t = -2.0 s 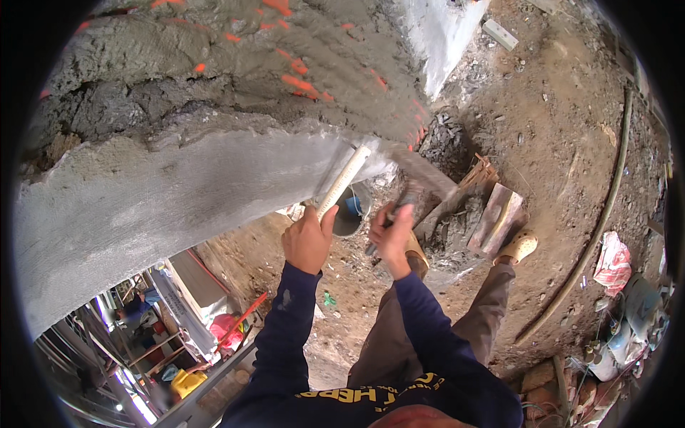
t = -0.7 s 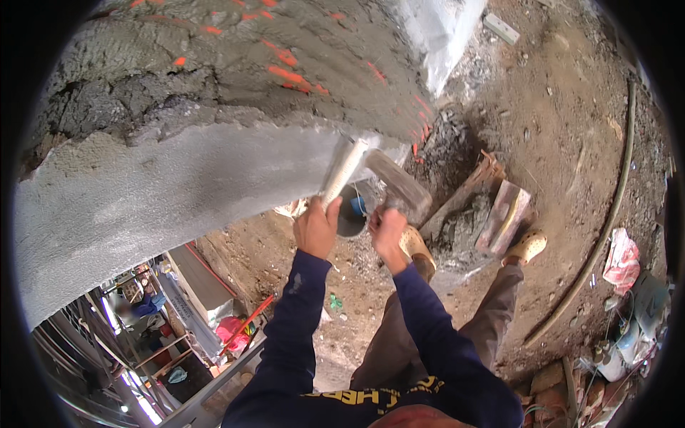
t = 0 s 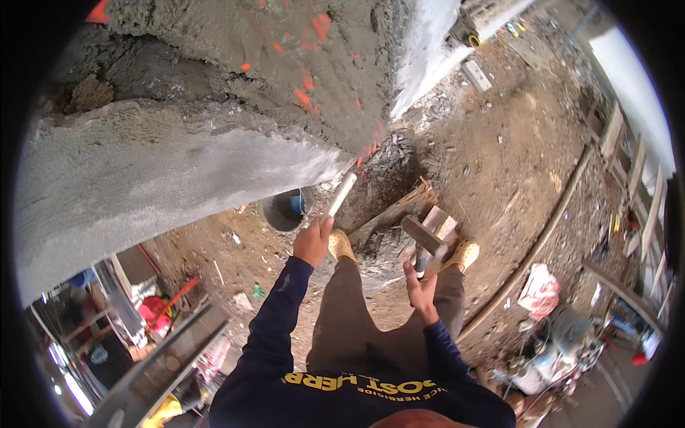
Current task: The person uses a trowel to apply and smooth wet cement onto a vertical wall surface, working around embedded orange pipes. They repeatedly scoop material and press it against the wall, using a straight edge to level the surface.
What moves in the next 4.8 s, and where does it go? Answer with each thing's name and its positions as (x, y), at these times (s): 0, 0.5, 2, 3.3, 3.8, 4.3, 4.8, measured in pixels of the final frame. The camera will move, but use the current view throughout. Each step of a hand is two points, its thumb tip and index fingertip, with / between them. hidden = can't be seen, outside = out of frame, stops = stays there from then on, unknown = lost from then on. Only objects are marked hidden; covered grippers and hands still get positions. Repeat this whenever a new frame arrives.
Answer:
white pipe-handled chisel: (340, 196) (388, 303) (510, 354) (389, 223) (332, 145) (317, 141) (314, 139)
small sledgehammer: (423, 242) (458, 232) (567, 196) (443, 193) (410, 154) (422, 161) (402, 179)
left hand: (331, 221)/(321, 228) (402, 313)/(393, 323) (537, 364)/(535, 362) (403, 245)/(390, 242) (343, 167)/(332, 169) (330, 160)/(321, 166) (324, 158)/(316, 162)
right hand: (408, 263)/(410, 279) (454, 255)/(463, 258) (594, 228)/(594, 223) (462, 210)/(469, 203) (427, 170)/(432, 174) (425, 184)/(418, 163) (406, 180)/(395, 154)

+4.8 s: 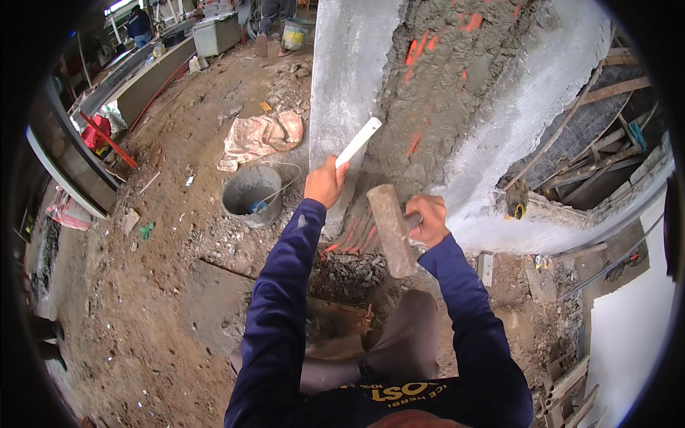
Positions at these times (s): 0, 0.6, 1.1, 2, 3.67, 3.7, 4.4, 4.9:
white pipe-handled chisel: (356, 143) (352, 145) (355, 141) (346, 160) (348, 156) (348, 155) (373, 172) (326, 160)
small sledgehammer: (395, 229) (385, 172) (377, 181) (403, 209) (366, 227) (368, 223) (388, 230) (373, 235)
left hand: (345, 163)/(334, 164) (342, 161)/(333, 163) (347, 163)/(339, 164) (336, 177)/(326, 178) (339, 174)/(329, 174) (339, 173)/(329, 174) (356, 190)/(355, 204) (332, 179)/(319, 178)
right hand: (402, 224)/(409, 204) (395, 191)/(411, 184) (391, 191)/(409, 183) (410, 223)/(411, 215) (376, 227)/(390, 214) (376, 227)/(389, 212) (390, 245)/(393, 241) (380, 252)/(380, 253)

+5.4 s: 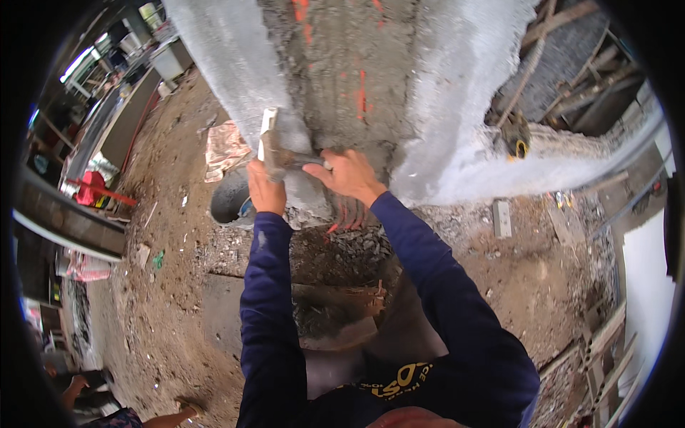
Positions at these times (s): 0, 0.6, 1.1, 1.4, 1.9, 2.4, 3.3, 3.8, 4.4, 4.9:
white pipe-handled chisel: (265, 135) (295, 183) (304, 157) (292, 163) (311, 146) (309, 148) (315, 152) (306, 146) stops
small sledgehammer: (281, 157) (342, 219) (344, 225) (335, 228) (342, 241) (348, 238) (361, 222) (341, 230) (329, 161) (327, 195)
left hand: (277, 170)/(266, 163) (301, 207)/(289, 201) (308, 178)/(301, 178) (305, 177)/(298, 182) (307, 169)/(300, 172) (300, 170)/(293, 170) (308, 176)/(297, 179) (302, 169)/(292, 172) stops
right hand: (311, 172)/(329, 164) (355, 234)/(359, 229) (357, 240)/(366, 241) (350, 240)/(356, 242) (356, 260)/(377, 253) (356, 250)/(376, 234) (352, 231)/(360, 214) (343, 237)/(354, 210) (337, 181)/(356, 176) (334, 205)/(353, 191)

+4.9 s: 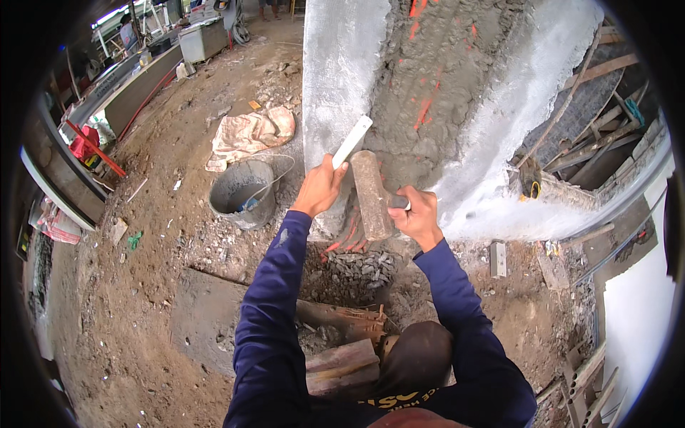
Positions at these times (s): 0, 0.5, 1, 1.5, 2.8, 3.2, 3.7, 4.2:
white pipe-handled chisel: (351, 142) (346, 159) (346, 158) (353, 166) (337, 169) (348, 164) (334, 180) (335, 182)
small sledgehammer: (376, 196) (388, 210) (377, 206) (377, 232) (356, 187) (376, 204) (370, 235) (362, 258)
left hand: (345, 168)/(332, 168) (339, 178)/(325, 179) (337, 178)/(323, 178) (342, 184)/(329, 183) (332, 184)/(320, 184) (340, 183)/(328, 185) (327, 198)/(313, 198) (327, 196)/(313, 196)
right hand: (385, 205)/(400, 198) (395, 225)/(405, 217) (382, 218)/(395, 215) (384, 241)/(396, 228) (371, 209)/(390, 208) (382, 219)/(395, 217) (379, 248)/(392, 239) (372, 255)/(388, 238)

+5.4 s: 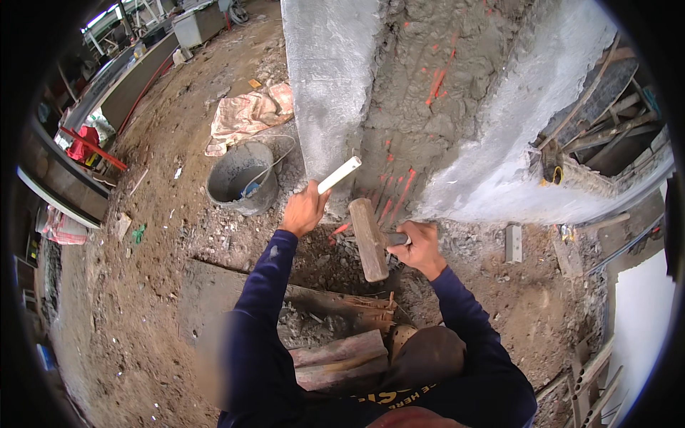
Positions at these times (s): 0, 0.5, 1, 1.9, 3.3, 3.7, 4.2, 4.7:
white pipe-handled chisel: (338, 175) (339, 176) (339, 174) (340, 173) (337, 188) (335, 187) (338, 195) (334, 195)
small sledgehammer: (372, 240) (368, 253) (357, 195) (367, 243) (377, 261) (369, 282) (372, 255) (364, 256)
left hand: (328, 191)/(315, 189) (328, 191)/(315, 189) (330, 188)/(318, 187) (330, 187)/(317, 186) (324, 200)/(311, 200) (323, 199)/(310, 198) (327, 208)/(314, 206) (322, 206)/(310, 206)
right hand: (383, 250)/(404, 235) (378, 251)/(396, 234) (374, 215)/(401, 211) (380, 226)/(397, 213) (386, 261)/(399, 246) (381, 260)/(395, 238) (384, 261)/(401, 247) (378, 262)/(394, 245)

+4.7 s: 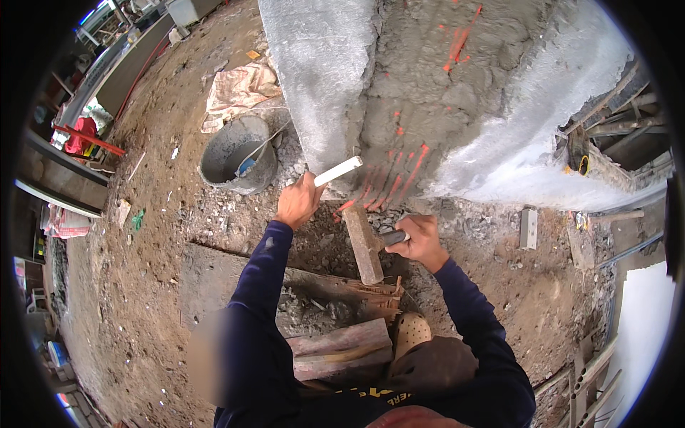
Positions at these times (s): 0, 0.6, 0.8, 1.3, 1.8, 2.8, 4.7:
white pipe-handled chisel: (336, 172) (343, 164) (345, 172) (336, 175) (338, 174) (353, 208) (302, 230)
small sledgehammer: (368, 244) (364, 188) (373, 242) (368, 249) (366, 199) (418, 248) (367, 191)
left hand: (323, 185)/(309, 185) (328, 177)/(315, 177) (329, 185)/(316, 183) (320, 187)/(306, 185) (323, 186)/(309, 183) (359, 224)/(366, 234) (314, 241)/(324, 248)
right hand: (383, 252)/(402, 232) (384, 205)/(408, 201) (388, 246)/(410, 226) (385, 244)/(404, 225) (386, 214)/(407, 207) (432, 269)/(448, 272) (383, 208)/(405, 197)

